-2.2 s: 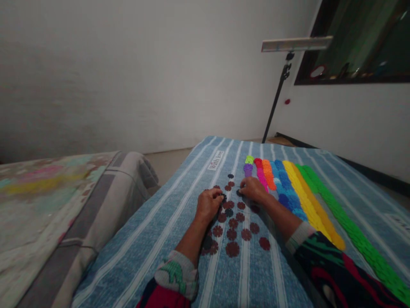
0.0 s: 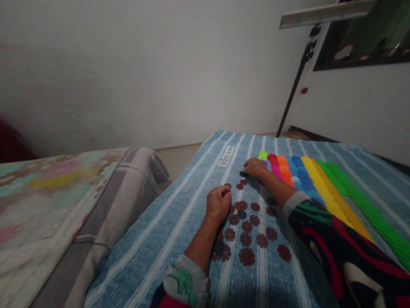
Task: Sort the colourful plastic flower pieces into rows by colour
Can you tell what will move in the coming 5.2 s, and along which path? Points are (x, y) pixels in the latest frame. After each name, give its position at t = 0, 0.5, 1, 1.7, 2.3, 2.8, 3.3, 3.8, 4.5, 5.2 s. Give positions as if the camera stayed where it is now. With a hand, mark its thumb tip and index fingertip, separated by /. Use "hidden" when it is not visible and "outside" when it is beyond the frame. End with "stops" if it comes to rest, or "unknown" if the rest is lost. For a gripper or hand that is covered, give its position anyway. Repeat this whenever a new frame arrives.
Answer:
black plastic flower piece: (242, 214) (242, 214) (242, 214) (243, 213) (239, 223) hidden hidden hidden hidden hidden
black plastic flower piece: (219, 246) (219, 246) (219, 246) (219, 246) (219, 246) (219, 248) (248, 188) (248, 174) (253, 177) (253, 177)
left hand: (230, 193)/(234, 190) (231, 193)/(235, 194) (227, 190)/(230, 189) (219, 187)/(221, 186) (217, 186)/(218, 185) (217, 186)/(219, 187) (216, 185)/(217, 185) (216, 185)/(217, 186) (216, 185)/(217, 185) (235, 221)/(234, 218)
right hand: (245, 172)/(244, 171) (245, 174)/(243, 173) (243, 178)/(245, 179) (246, 220)/(241, 213) (238, 230)/(236, 223) (223, 254)/(220, 248) (245, 196)/(242, 190) (246, 173)/(249, 171) (283, 235)/(283, 243) (284, 243)/(285, 252)

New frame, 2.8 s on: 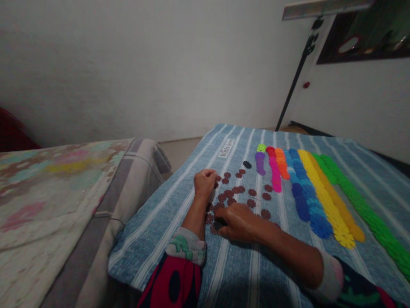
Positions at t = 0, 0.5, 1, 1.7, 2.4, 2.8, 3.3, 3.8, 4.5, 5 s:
black plastic flower piece: hidden hidden hidden hidden (234, 203) (233, 200) (237, 200) (244, 182) (252, 164) (251, 165)
black plastic flower piece: (218, 224) (245, 176) (246, 165) (251, 166) (251, 166) (251, 166) (251, 166) (251, 166) hidden hidden
left hand: (217, 174)/(218, 175) (216, 173)/(217, 174) (216, 173)/(217, 174) (216, 173)/(217, 173) (233, 204)/(232, 202) (229, 204)/(228, 203) (235, 201)/(233, 201) unknown
right hand: (222, 230)/(219, 226) (243, 183)/(240, 178) (244, 164)/(247, 162) (275, 216)/(275, 223) (275, 222)/(276, 230) (275, 222)/(275, 230) (275, 222)/(276, 230) (275, 218)/(273, 228) (273, 217)/(270, 226) (273, 215)/(270, 225)

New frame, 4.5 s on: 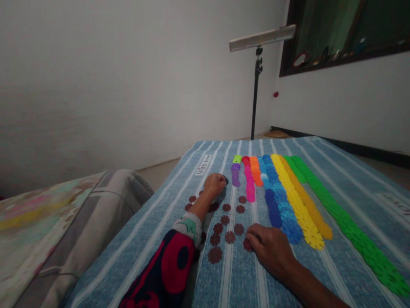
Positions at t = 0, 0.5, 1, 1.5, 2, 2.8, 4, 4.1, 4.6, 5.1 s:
brown plastic flower piece: (240, 209) (240, 209) (240, 209) (241, 209) (226, 201) (228, 205) (237, 189) stops
left hand: (223, 184)/(226, 184) (243, 200)/(241, 199) (240, 203)/(239, 205) (240, 211)/(237, 209) (226, 201)/(222, 199) (228, 203)/(228, 204) (237, 190)/(234, 190) (238, 190)/(234, 190) (238, 192)/(235, 190) (226, 201)/(224, 200)

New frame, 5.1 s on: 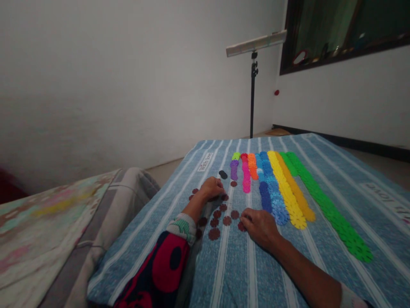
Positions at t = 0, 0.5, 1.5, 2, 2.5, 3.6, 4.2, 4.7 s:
brown plastic flower piece: hidden hidden hidden (214, 198) (215, 196) (216, 196) (233, 184) (233, 186)
left hand: (224, 193)/(223, 192) (225, 202)/(225, 199) (218, 188)/(220, 186) (214, 201)/(216, 198) (216, 196)/(213, 196) (218, 197)/(212, 195) (233, 185)/(231, 183) (215, 184)/(215, 183)

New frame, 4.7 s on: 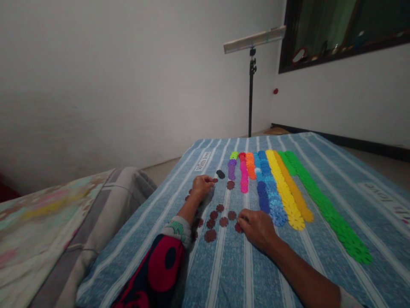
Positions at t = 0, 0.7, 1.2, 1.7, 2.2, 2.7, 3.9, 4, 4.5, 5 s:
brown plastic flower piece: (215, 181) (215, 181) (215, 181) (222, 184) (229, 187) (229, 190) stops

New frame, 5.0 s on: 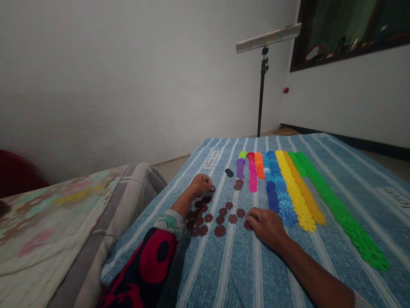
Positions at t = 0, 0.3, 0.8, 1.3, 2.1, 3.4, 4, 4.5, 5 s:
brown plastic flower piece: (212, 188) (234, 187) (237, 188) stops
brown plastic flower piece: (205, 185) (205, 185) (205, 185) (205, 185) (200, 194) (203, 191) (237, 189) (237, 192) (238, 192)
left hand: (214, 189)/(211, 188) (234, 188)/(231, 187) (235, 189)/(234, 187) (230, 187)/(230, 185) (204, 191)/(205, 188) (207, 192)/(206, 189) (235, 192)/(238, 190) stops

